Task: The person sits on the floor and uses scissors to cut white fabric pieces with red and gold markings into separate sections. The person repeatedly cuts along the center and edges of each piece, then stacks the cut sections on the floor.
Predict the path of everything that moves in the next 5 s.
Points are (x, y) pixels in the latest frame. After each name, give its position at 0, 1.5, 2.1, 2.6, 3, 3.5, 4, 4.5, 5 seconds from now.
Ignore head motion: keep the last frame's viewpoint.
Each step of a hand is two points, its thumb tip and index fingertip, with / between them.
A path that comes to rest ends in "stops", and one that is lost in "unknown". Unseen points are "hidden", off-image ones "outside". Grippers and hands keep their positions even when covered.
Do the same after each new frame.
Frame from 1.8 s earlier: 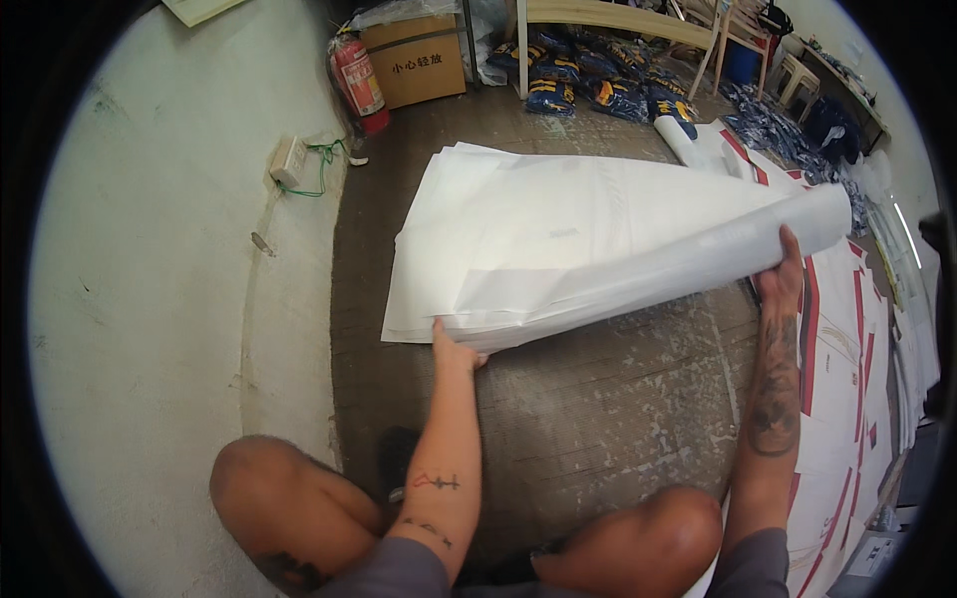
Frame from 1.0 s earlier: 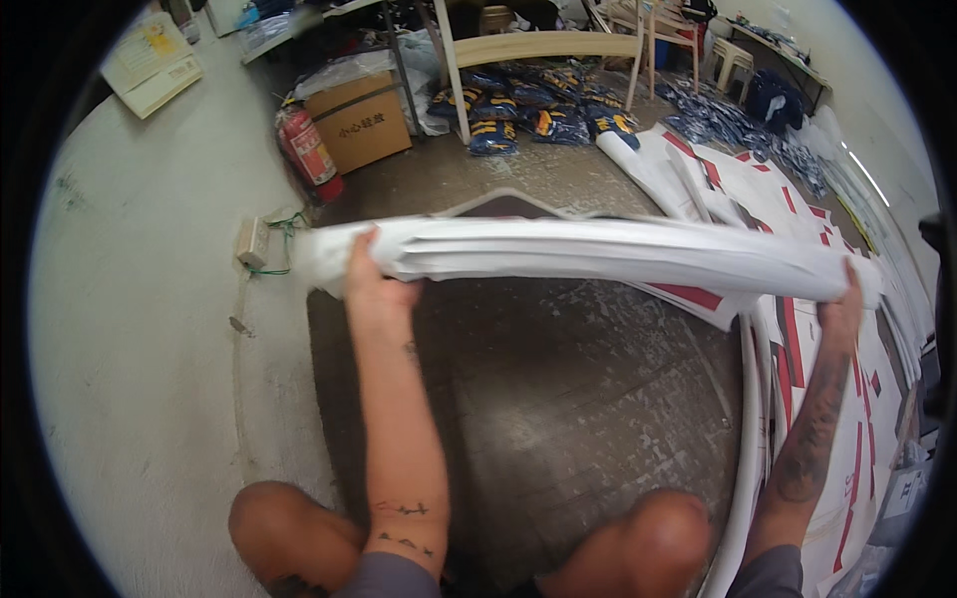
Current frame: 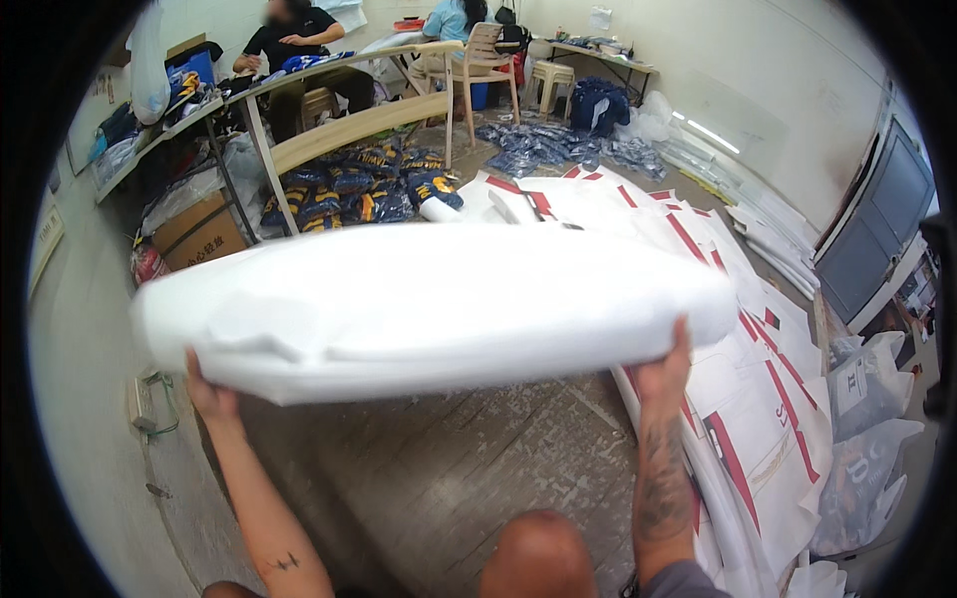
stack of plain white sheets: (441, 311) (429, 377) stops
black-handled scissors: hidden (643, 526) (639, 564) (682, 437) (694, 388) (670, 457) (647, 559) (689, 595) (689, 542)
printed sheet numbered 27: hidden (713, 357) (713, 357) (713, 357) (718, 354) (716, 379) (717, 455) (711, 455) (652, 414)
left hand: (189, 350)/(202, 330) (464, 494)/(462, 464) (519, 485)/(517, 459) (579, 509)/(567, 459) (577, 514)/(567, 462) (575, 512)/(565, 459) (534, 403)/(506, 400) (535, 401)/(520, 392) (410, 425)/(406, 417)
right hand: (676, 317)/(663, 301) (625, 537)/(642, 531) outside/(647, 593) (686, 452)/(690, 447) (692, 408)/(701, 404) (664, 472)/(674, 471) (638, 583)/(649, 582) (661, 589)/(653, 590) (656, 536)/(656, 537)

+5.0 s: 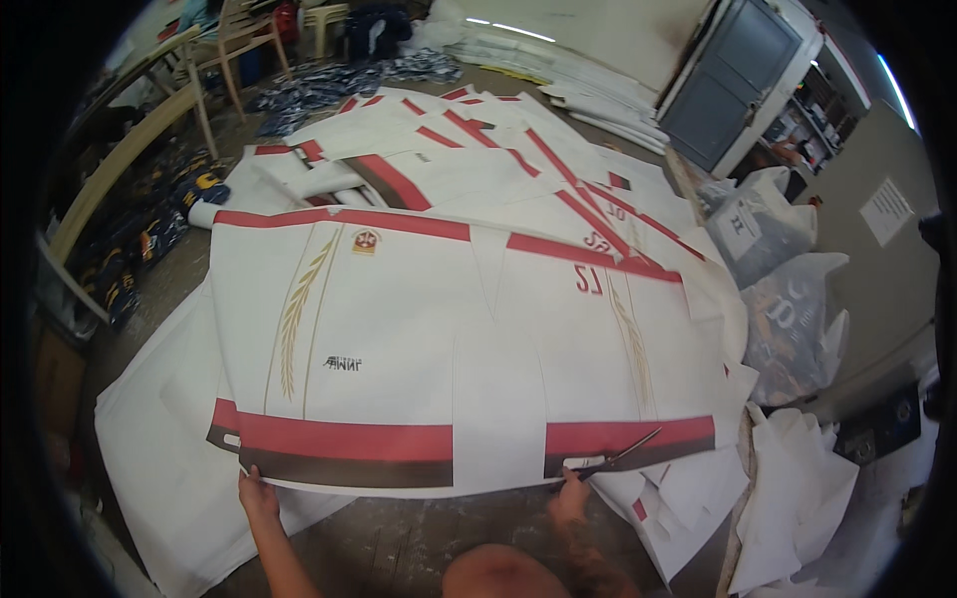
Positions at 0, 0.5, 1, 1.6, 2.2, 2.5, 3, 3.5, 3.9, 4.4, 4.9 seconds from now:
black-handled scissors: (610, 460) (519, 524) (466, 507) (454, 486) (412, 317) (472, 473) (410, 341) (420, 430) (529, 303) (519, 328) (561, 343)
printed sheet numbered 27: (471, 351) (405, 341) (400, 332) (405, 348) (555, 367) (543, 376) (479, 347) (267, 401) (238, 423) (250, 447) (229, 442)
printed sheet numbered 29: (516, 187) (516, 187) (516, 187) (516, 187) (516, 187) (516, 187) (516, 187) (516, 187) (493, 236) (496, 237) (491, 243)
cut panel with red stripes and crest: hidden hidden hidden hidden (260, 435) (253, 435) (254, 449) (303, 538) (303, 538) hidden hidden
left hand: (249, 462)/(245, 453) (266, 474)/(247, 460) (417, 458)/(418, 450) (419, 489)/(418, 489) (406, 551)/(409, 546) (411, 525)/(408, 521) (458, 526)/(442, 496) (239, 507)/(238, 497) (217, 533)/(220, 529) (233, 570)/(219, 571) (282, 494)/(270, 478)
right hand: (568, 469)/(569, 468) (533, 578)/(531, 579) (479, 538)/(474, 543) (461, 513)/(454, 521) (409, 362)/(415, 362) (487, 503)/(503, 476) (397, 404)/(399, 393) (437, 473)/(438, 466) (547, 330)/(549, 320) (540, 350)/(540, 341) (579, 376)/(579, 367)

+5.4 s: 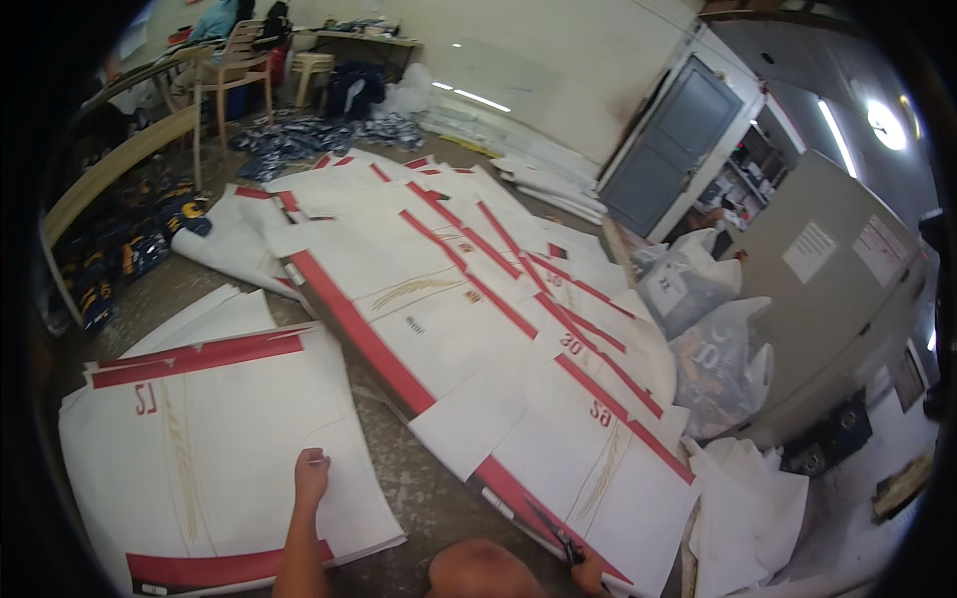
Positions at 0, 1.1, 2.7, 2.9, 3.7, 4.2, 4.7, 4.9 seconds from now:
black-handled scissors: (558, 535) (534, 573) (431, 530) (417, 515) (378, 386) (404, 477) (310, 414) (412, 406)
printed sheet numbered 29: (501, 389) (491, 412) (339, 397) (344, 404) (475, 388) (480, 396) (422, 368) (338, 384)
cut panel with red stripes and crest: hidden hidden hidden hidden (228, 474) (243, 454) (331, 520) (331, 520)
left hand: (327, 460)/(320, 452) (312, 369)/(301, 356) (381, 507)/(383, 504) (392, 518)/(396, 513) (411, 559)/(410, 555) (376, 543)/(372, 546) (303, 504)/(305, 498) (182, 503)/(188, 498)
right hand: (573, 562)/(574, 553) outside/(543, 596) (425, 559)/(426, 564) (425, 556)/(427, 562) (378, 422)/(387, 418) (434, 493)/(435, 477) (334, 467)/(330, 452) (419, 437)/(421, 428)

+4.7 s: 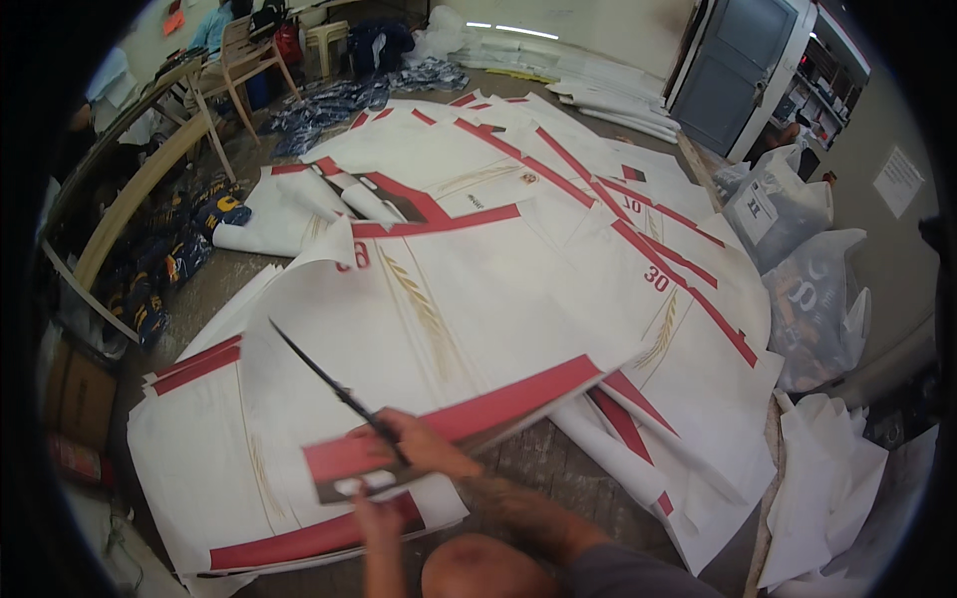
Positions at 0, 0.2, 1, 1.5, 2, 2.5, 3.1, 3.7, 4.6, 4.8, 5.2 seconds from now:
black-handled scissors: (344, 395) (465, 371) (524, 293) (554, 463) (577, 534) (546, 498) (530, 530) (503, 497) (482, 439) (490, 455) (389, 362)
printed sheet numbered 29: (441, 344) (357, 366) (291, 434) (288, 457) (241, 532) (241, 532) (241, 532) (241, 532) hidden hidden hidden
printed sheet numbered 30: (583, 254) (583, 254) (531, 253) (538, 341) (517, 389) (444, 388) (399, 398) (421, 411) (547, 400) (556, 396) (485, 389)
left hand: (356, 480)/(361, 473) (239, 489)/(247, 483) (253, 567)/(252, 561) (239, 575)/(233, 577) (381, 402)/(361, 407) (277, 446)/(266, 448) (396, 507)/(405, 488) (475, 520)/(475, 515) (463, 512)/(462, 507) (455, 527)/(455, 522) (482, 530)/(451, 501)
right hand: (373, 450)/(369, 433) (473, 406)/(477, 395) (545, 315)/(548, 311) (565, 494)/(574, 491) (602, 565)/(604, 557) (583, 524)/(585, 514) (557, 597)/(559, 594) (501, 545)/(503, 549) (487, 475)/(509, 449) (520, 476)/(526, 460) (399, 410)/(399, 405)

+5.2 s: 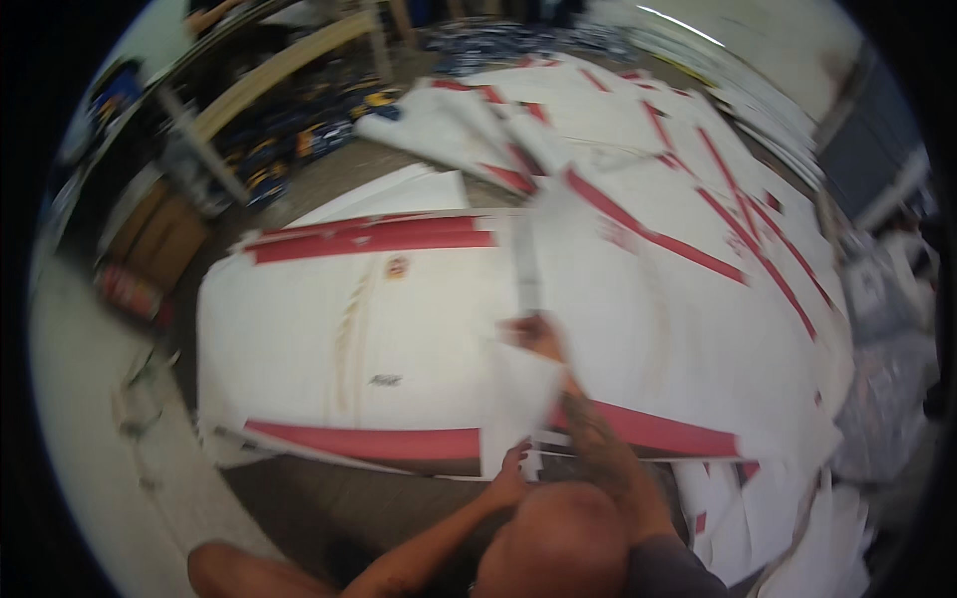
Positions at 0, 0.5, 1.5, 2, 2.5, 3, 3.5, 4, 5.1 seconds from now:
black-handled scissors: (528, 284) (567, 293) (655, 241) (537, 293) (594, 500) outside outside hidden (569, 461)
printed sheet numbered 30: (643, 329) (508, 292) (388, 347) (436, 285) stops
printed sheet numbered 35: (688, 209) (688, 209) (668, 226) (625, 251) (594, 310) (592, 322) (592, 327) (593, 294) (561, 297)
cut panel with red stripes and crest: (366, 351) (367, 435) hidden hidden hidden hidden hidden hidden hidden
left hand: (543, 478)/(524, 440) (362, 384)/(367, 382) (304, 477)/(304, 478) (381, 396)/(358, 372) (475, 285)/(417, 275) (483, 282)/(439, 248) (437, 284)/(409, 256) (395, 119)/(383, 111) (456, 399)/(462, 374)
right hand: (520, 333)/(521, 329) (590, 328)/(591, 313) (663, 276)/(671, 270) (552, 332)/(553, 325) (588, 537)/(601, 540) outside outside (642, 595)/(641, 591) (575, 510)/(565, 517)

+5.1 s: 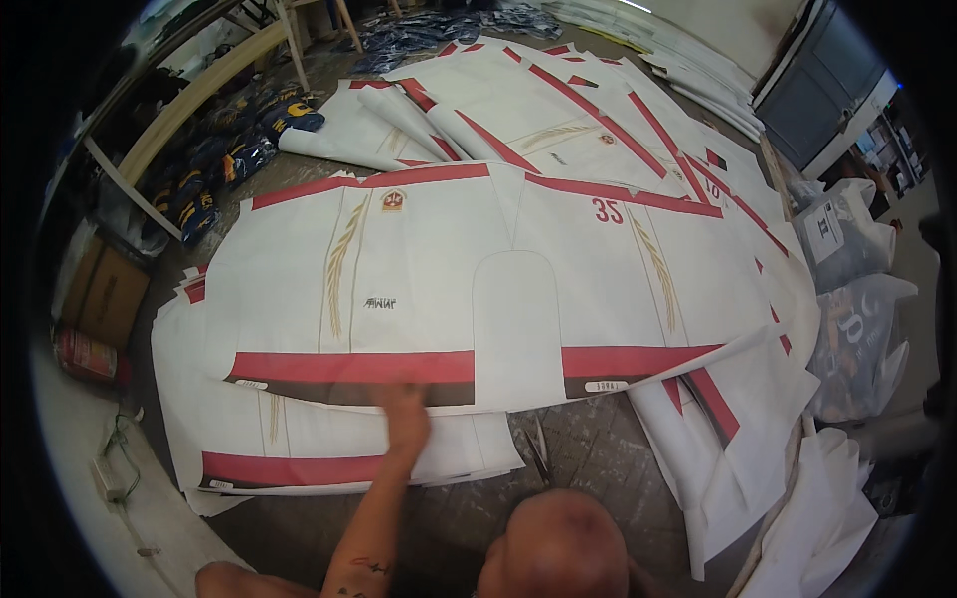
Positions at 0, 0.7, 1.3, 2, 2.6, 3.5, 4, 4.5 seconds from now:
black-handled scissors: (540, 453) (528, 361) (524, 288) (547, 303) (518, 353) (579, 252) (573, 242) (593, 250)
printed sheet numbered 35: (501, 292) (486, 306) (626, 315) (625, 283) (372, 271) (355, 360) (336, 387) (338, 380)
cut panel with red stripes and crest: hidden hidden (358, 362) (335, 363) (375, 233) stops
left hand: (413, 411)/(414, 385) (491, 443)/(498, 440) (525, 463)/(529, 454) (529, 472)/(503, 428) (302, 390)/(306, 390) (273, 476)/(276, 473) (278, 511)/(279, 514) (257, 500)/(259, 505)
right hand: (555, 501)/(547, 509) (531, 372)/(510, 381) (520, 335)/(540, 311) (563, 337)/(568, 325) (560, 367)/(559, 355) (604, 275)/(603, 263) (590, 267)/(594, 255) (606, 277)/(610, 267)

